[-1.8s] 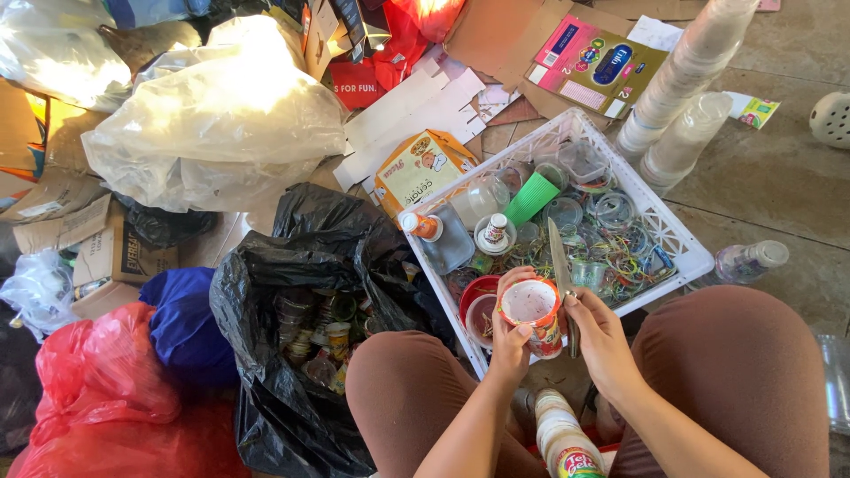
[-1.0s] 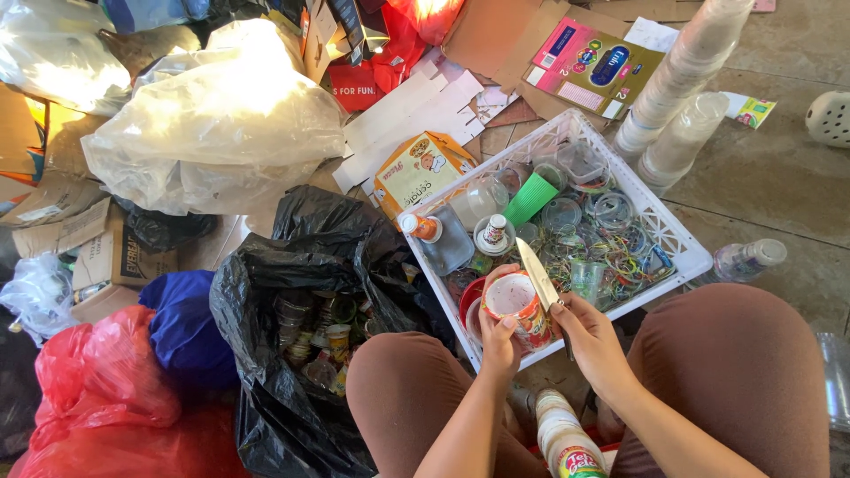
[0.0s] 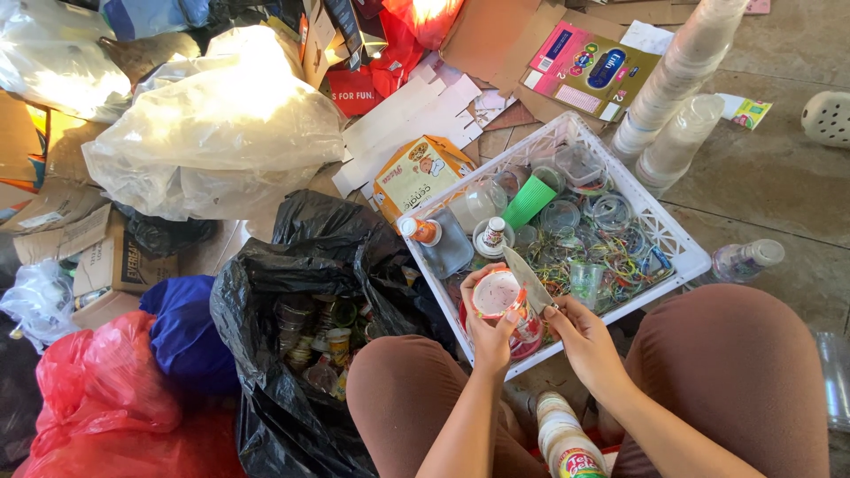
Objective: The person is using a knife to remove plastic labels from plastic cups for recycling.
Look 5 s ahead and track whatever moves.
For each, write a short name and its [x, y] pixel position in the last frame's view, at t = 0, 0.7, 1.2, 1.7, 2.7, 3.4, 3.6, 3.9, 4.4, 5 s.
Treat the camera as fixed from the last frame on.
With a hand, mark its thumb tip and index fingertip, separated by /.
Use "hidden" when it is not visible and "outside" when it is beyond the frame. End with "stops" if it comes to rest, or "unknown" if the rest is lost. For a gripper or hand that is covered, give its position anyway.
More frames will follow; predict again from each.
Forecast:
red and white labeled plastic cup: [503, 303] [514, 306] [526, 307] [525, 305] [513, 303] [513, 307] [508, 307] [506, 307] [514, 310] [516, 309]
steel kitchen knife: [541, 300] [551, 296] [560, 292] [560, 289] [548, 298] [545, 299] [542, 301] [542, 305] [544, 301] [549, 299]
left hand: [516, 311]/[487, 273] [521, 319]/[495, 269] [548, 327]/[508, 273] [548, 327]/[511, 274] [531, 314]/[496, 276] [521, 312]/[495, 275] [515, 310]/[490, 275] [508, 304]/[486, 274] [525, 312]/[498, 279] [535, 312]/[502, 283]
right hand: [551, 312]/[542, 312] [560, 307]/[547, 309] [568, 301]/[555, 302] [568, 299]/[556, 302] [556, 307]/[544, 305] [554, 307]/[543, 312] [552, 309]/[541, 315] [551, 312]/[540, 318] [554, 310]/[540, 314] [557, 309]/[543, 305]

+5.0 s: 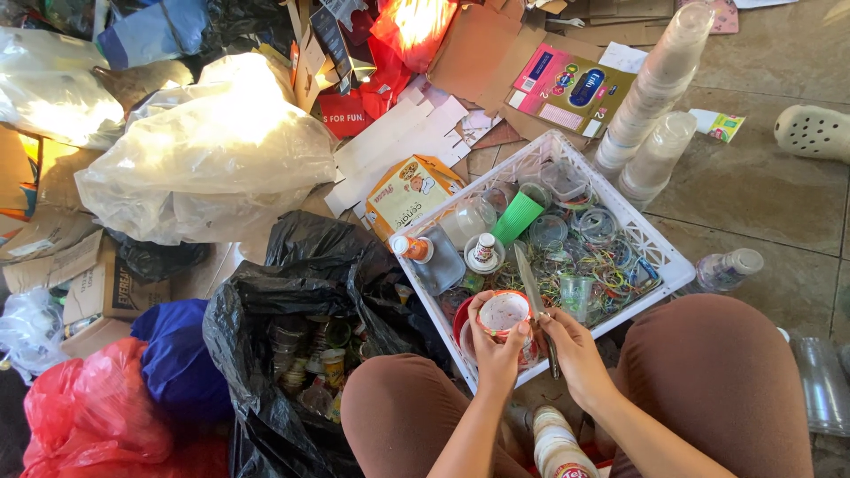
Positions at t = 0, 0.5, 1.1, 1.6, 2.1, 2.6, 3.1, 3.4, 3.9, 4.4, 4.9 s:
red and white labeled plastic cup: [506, 320] [516, 318] [524, 317] [521, 323] [495, 307] [527, 312] [526, 282] [521, 284] [448, 273] [456, 278] [455, 275]
steel kitchen knife: [538, 309] [578, 293] [614, 299] [614, 301] [605, 295] [615, 299] [622, 304] [606, 305] [536, 302] [555, 310] [550, 308]
left hand: [524, 323]/[492, 295] [547, 337]/[501, 296] [561, 333]/[507, 298] [557, 333]/[501, 306] [529, 317]/[454, 288] [561, 335]/[512, 277] [492, 300]/[521, 281] [503, 302]/[518, 282] [475, 303]/[448, 273] [482, 314]/[452, 274] [480, 311]/[454, 274]
right hand: [546, 320]/[532, 316] [555, 314]/[546, 307] [560, 311]/[559, 305] [558, 314]/[555, 308] [556, 311]/[557, 315] [549, 310]/[550, 295] [558, 304]/[563, 298] [549, 310]/[560, 293] [552, 317]/[542, 299] [569, 320]/[555, 301] [568, 317]/[553, 301]

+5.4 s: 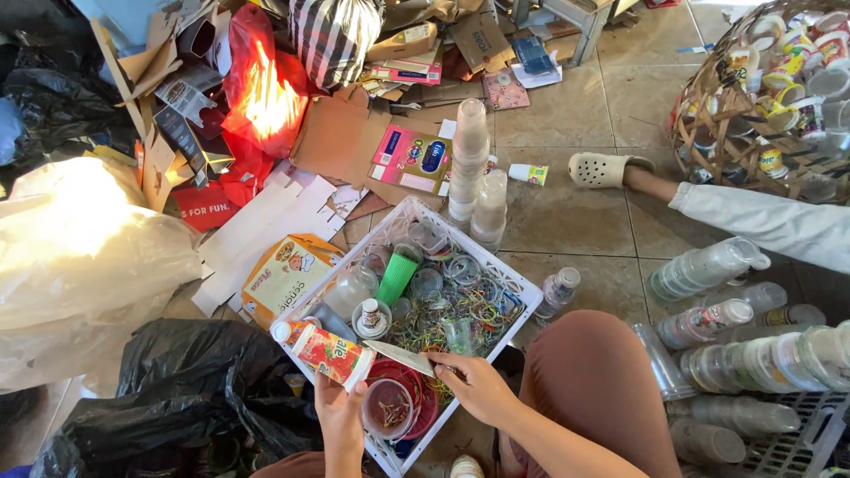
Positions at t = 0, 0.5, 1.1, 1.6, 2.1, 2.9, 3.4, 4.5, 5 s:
red and white labeled plastic cup: [333, 356] [341, 359] [349, 359] [366, 358] [389, 358] [397, 354] [396, 354] [395, 352] [390, 361]
steel kitchen knife: [424, 364] [427, 366] [430, 367] [432, 365] [434, 357] [436, 352] [433, 350] [430, 344] [422, 352]
left hand: [361, 384]/[334, 356] [372, 385]/[341, 355] [376, 385]/[345, 354] [393, 388]/[364, 354] [417, 394]/[389, 354] [423, 391]/[393, 351] [423, 389]/[392, 349] [418, 380]/[397, 353] [414, 381]/[376, 358]
right hand: [440, 370]/[426, 358] [444, 372]/[429, 361] [444, 373]/[431, 363] [446, 370]/[432, 358] [449, 364]/[435, 349] [451, 362]/[438, 347] [451, 359]/[437, 345] [447, 355]/[434, 344] [441, 361]/[429, 353]

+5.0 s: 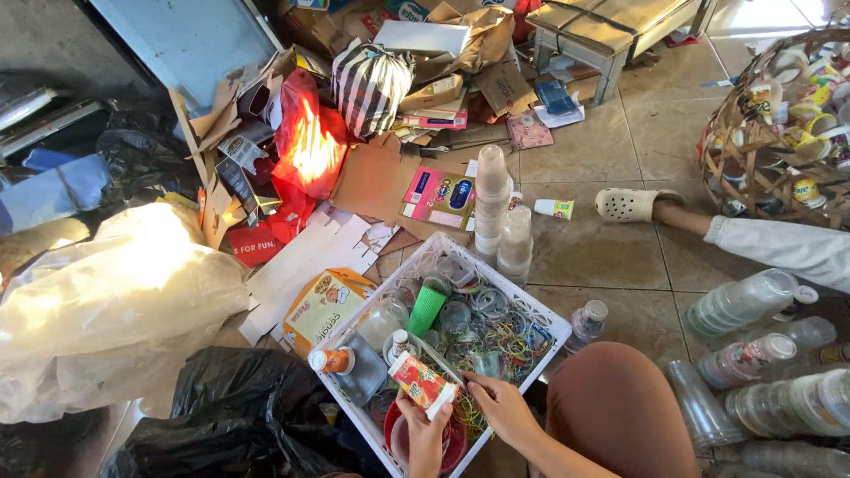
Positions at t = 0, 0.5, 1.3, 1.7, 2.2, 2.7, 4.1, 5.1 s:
red and white labeled plastic cup: [422, 385] [421, 378] [421, 378] [418, 379] [403, 375] [423, 388] [416, 389] [415, 382]
steel kitchen knife: [454, 376] [458, 377] [467, 386] [463, 386] [469, 399] [465, 394] [476, 381] [476, 377]
left hand: [446, 405]/[409, 382] [436, 399]/[397, 377] [440, 396]/[402, 375] [436, 398]/[392, 375] [427, 395]/[376, 375] [451, 412]/[391, 381] [446, 400]/[386, 387] [441, 394]/[389, 379]
right hand: [473, 385]/[461, 378] [470, 386]/[462, 382] [472, 385]/[459, 373] [472, 390]/[458, 375] [473, 397]/[457, 383] [471, 394]/[459, 377] [484, 387]/[471, 365] [484, 385]/[470, 363]

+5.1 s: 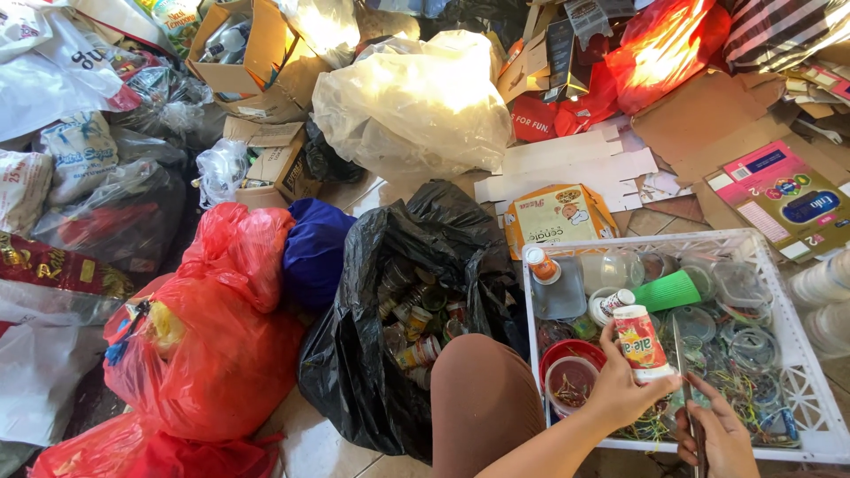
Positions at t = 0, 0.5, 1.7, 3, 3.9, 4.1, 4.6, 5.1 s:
red and white labeled plastic cup: [641, 343] [644, 343] [646, 344] [645, 350] [645, 353] [651, 359] [659, 368] [658, 378]
steel kitchen knife: [687, 392] [696, 412] [687, 417] [688, 401] [689, 395] [704, 406] [713, 408] [715, 414]
left hand: [667, 374]/[612, 320] [663, 372]/[639, 328] [650, 369]/[633, 327] [648, 375]/[629, 327] [637, 367]/[638, 343] [643, 372]/[646, 353] [646, 373]/[651, 361] [645, 375]/[652, 378]
right hand: [691, 405]/[689, 375] [699, 402]/[693, 371] [690, 406]/[682, 374] [692, 404]/[688, 371] [684, 403]/[687, 385] [685, 405]/[686, 396] [681, 411]/[688, 409] [681, 415]/[680, 409]

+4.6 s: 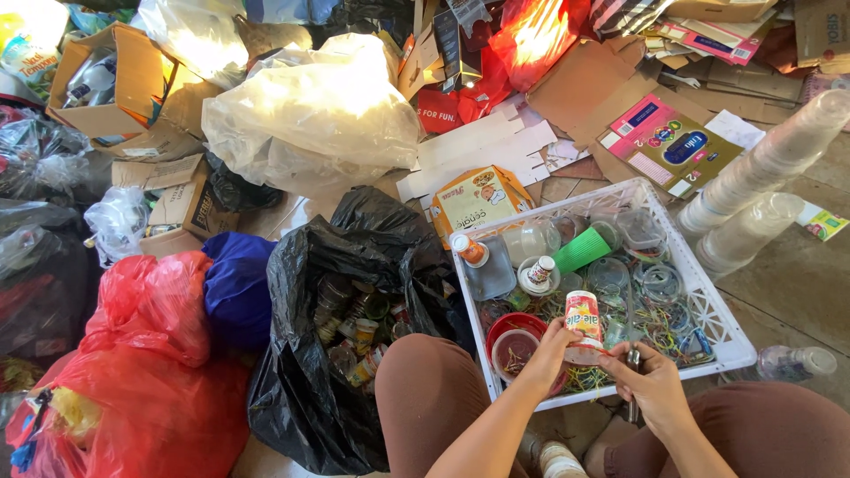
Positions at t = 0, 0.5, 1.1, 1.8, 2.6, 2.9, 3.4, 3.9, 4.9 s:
red and white labeled plastic cup: [584, 327] [585, 336] [580, 332] [577, 319] [543, 305] stops
steel kitchen knife: [632, 352] [635, 357] [628, 348] [632, 345] [603, 371] [602, 369] [603, 377] [602, 361] [601, 362]
left hand: [575, 334]/[578, 321] [574, 336]/[582, 336] [575, 333]/[575, 328] [581, 338]/[561, 310] [544, 314]/[527, 297] [547, 315]/[526, 296] [551, 319]/[525, 290] [554, 321]/[521, 284] [558, 321]/[519, 284]
right hand: [607, 362]/[613, 359] [608, 366]/[607, 360] [607, 363]/[609, 365] [611, 354]/[614, 357] [608, 359]/[589, 356] [608, 357]/[588, 346] [607, 365]/[592, 348] [607, 363]/[601, 342] [606, 364]/[597, 342]

